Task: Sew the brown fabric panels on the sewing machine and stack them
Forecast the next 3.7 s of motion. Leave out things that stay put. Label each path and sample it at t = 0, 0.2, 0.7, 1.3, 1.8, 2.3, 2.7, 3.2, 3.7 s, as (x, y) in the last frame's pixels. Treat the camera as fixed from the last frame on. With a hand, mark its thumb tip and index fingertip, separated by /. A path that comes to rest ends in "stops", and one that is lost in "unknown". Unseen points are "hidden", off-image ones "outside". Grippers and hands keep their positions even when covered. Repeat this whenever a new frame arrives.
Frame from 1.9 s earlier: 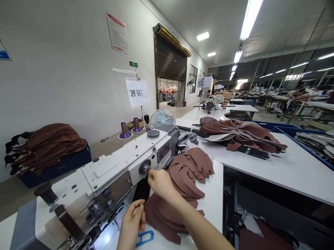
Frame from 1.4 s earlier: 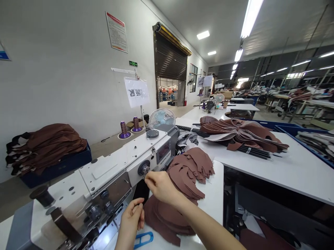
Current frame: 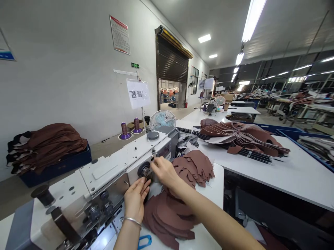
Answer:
blue thread snips: (142, 242) (142, 242) (142, 242) (142, 242) (142, 242) (142, 242) (142, 242) (143, 236) (145, 231)
left hand: (144, 182)/(144, 179) (143, 180)/(144, 178) (143, 179)/(143, 177) (144, 179)/(144, 176) (143, 179)/(143, 176) (141, 181)/(141, 180) (141, 182)/(142, 183) (140, 188)/(139, 192) (139, 186)/(139, 191)
right hand: (151, 172)/(149, 171) (150, 170)/(149, 173) (147, 175)/(148, 178) (147, 175)/(148, 177) (148, 174)/(148, 176) (153, 153)/(152, 155) (148, 131)/(147, 129) (139, 239)/(136, 233) (153, 231)/(147, 216)

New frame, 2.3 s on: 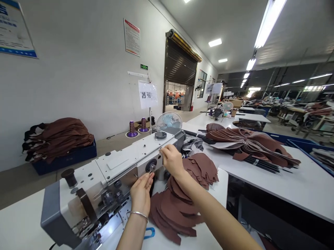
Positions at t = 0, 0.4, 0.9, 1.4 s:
blue thread snips: (148, 233) (148, 233) (150, 225) (151, 219)
left hand: (148, 175)/(149, 173) (149, 175)/(149, 176) (148, 180)/(147, 185) (148, 178)/(147, 183)
right hand: (161, 150)/(160, 151) (159, 129)/(158, 126) (144, 227)/(141, 221) (158, 220)/(153, 207)

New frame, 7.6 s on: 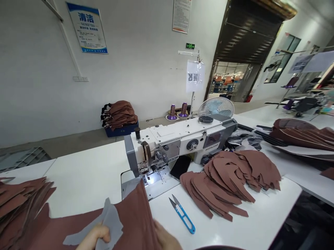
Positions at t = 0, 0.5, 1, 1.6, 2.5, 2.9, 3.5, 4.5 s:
brown fabric panel with grey backing: hidden (131, 217) (133, 213) (135, 215) (135, 214) (130, 208) (131, 194) (131, 186)

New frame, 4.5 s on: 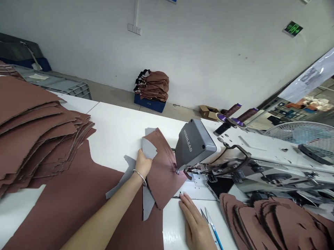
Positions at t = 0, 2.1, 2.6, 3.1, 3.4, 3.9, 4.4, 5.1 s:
large brown fabric panel: (81, 205) (81, 205) (81, 205) (81, 205) (81, 205) (81, 205) (125, 205) (133, 199)
curved grey fabric strip: (125, 176) (125, 176) (132, 168) (114, 177) (133, 197) (138, 199) (152, 182) (164, 180)
left hand: (151, 160)/(147, 150) (173, 197)/(165, 151) (136, 182)/(136, 167) (129, 172)/(138, 166) (135, 200)/(148, 195) (141, 210)/(156, 199) (165, 184)/(171, 180) (172, 182)/(176, 176)

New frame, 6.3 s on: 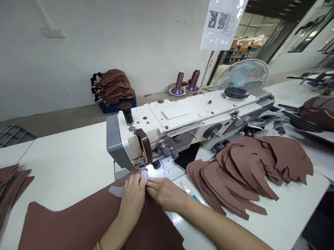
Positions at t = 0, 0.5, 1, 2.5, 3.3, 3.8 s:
large brown fabric panel: (102, 221) (102, 215) (98, 210) (91, 200) (90, 188) (86, 181)
curved grey fabric strip: (128, 187) (138, 179) (139, 175) (142, 174) (146, 178) (145, 177)
left hand: (140, 184)/(145, 176) (134, 180)/(144, 175) (136, 178)/(143, 173) (140, 184)/(145, 184) (144, 181)/(146, 177) (141, 178)/(142, 174)
right hand: (149, 193)/(148, 195) (149, 191)/(150, 192) (148, 191)/(147, 190) (146, 192)/(143, 186) (148, 194)/(147, 195) (146, 198)/(143, 194)

